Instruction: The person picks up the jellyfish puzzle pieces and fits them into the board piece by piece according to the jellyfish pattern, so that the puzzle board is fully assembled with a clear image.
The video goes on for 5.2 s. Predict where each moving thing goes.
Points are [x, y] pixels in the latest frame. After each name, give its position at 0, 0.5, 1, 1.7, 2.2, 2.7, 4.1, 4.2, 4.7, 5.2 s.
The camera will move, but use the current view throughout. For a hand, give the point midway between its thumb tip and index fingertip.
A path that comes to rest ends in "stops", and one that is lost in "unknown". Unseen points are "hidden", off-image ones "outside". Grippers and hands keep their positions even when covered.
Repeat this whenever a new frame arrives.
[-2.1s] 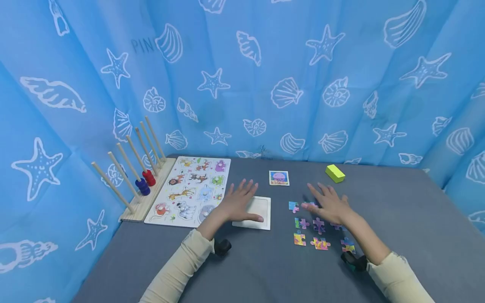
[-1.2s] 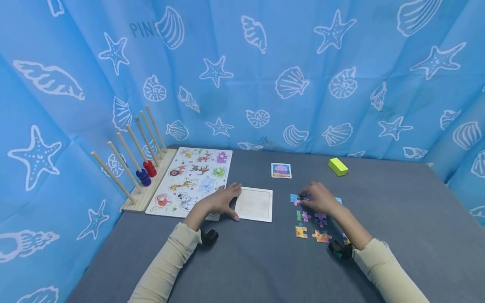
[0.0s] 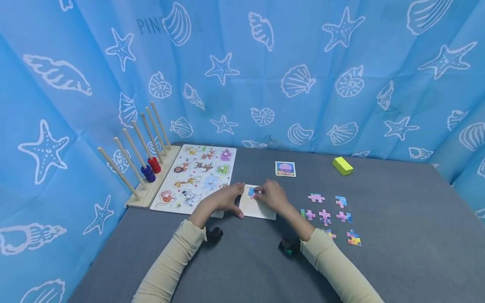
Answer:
blue and pink corner puzzle piece: [252, 193] [249, 191] [268, 190] stops
pink jellyfish cap puzzle piece: [317, 198] [317, 198] [317, 198] [317, 198] [316, 198] [315, 197] [271, 193] stops
right hand: [259, 194] [254, 192] [265, 187] [324, 196] [323, 199] [320, 199] [277, 194] [277, 194] [276, 193] [295, 187]

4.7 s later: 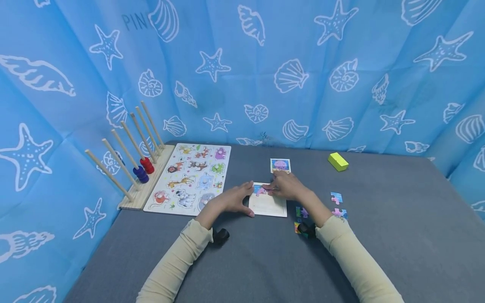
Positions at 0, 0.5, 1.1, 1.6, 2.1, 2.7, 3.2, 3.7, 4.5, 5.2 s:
blue corner puzzle piece: [336, 197] [336, 197] [336, 197] [337, 198] [336, 197] [294, 185] [279, 190] stops
right hand: [271, 191] [289, 185] [345, 195] [344, 198] [343, 198] [301, 188] [284, 191] [280, 191] [280, 193] [287, 193]

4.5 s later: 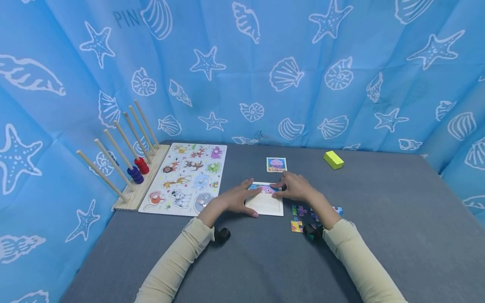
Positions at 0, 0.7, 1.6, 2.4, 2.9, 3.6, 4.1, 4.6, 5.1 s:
green and purple puzzle piece: [299, 210] [299, 210] [299, 210] [277, 200] [257, 197] stops
right hand: [276, 191] [283, 192] [307, 212] [285, 202] [266, 200] [261, 198] [261, 198] [293, 192] [323, 206]

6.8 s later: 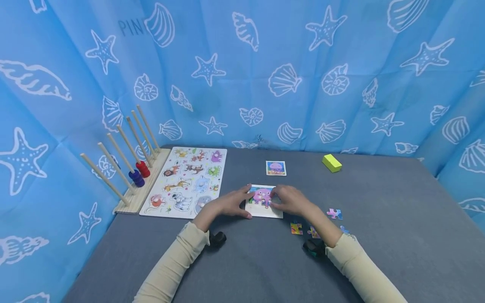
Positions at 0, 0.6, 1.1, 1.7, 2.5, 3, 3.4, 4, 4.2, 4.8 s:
purple and blue edge puzzle piece: [334, 214] [334, 214] [334, 214] [334, 214] [334, 213] [334, 212] [323, 204] [279, 198] [275, 199] [274, 200]
right hand: [276, 201] [266, 201] [267, 201] [289, 198] [343, 215] [345, 215] [333, 208] [290, 200] [285, 202] [278, 199]

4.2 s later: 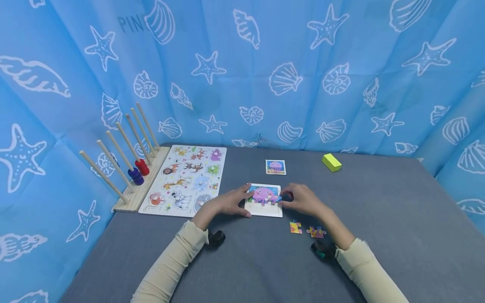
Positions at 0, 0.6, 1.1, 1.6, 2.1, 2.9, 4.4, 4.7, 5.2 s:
yellow and orange corner puzzle piece: [296, 227] [296, 227] [296, 227] [296, 227] [296, 227] [295, 228] [268, 210] [253, 207] [252, 207]
right hand: [285, 201] [277, 198] [276, 201] [276, 201] [288, 202] [302, 225] [278, 211] [261, 209] [255, 208]

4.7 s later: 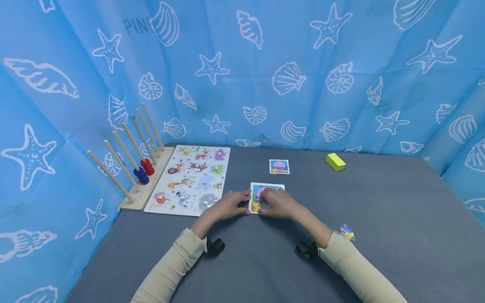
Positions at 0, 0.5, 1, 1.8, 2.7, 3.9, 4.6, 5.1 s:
yellow and pink edge puzzle piece: [320, 228] [320, 228] [320, 228] hidden [320, 228] [269, 203] [266, 206] [265, 206]
right hand: [265, 208] [258, 208] [259, 207] [263, 206] [328, 232] [281, 205] [271, 205] [271, 208]

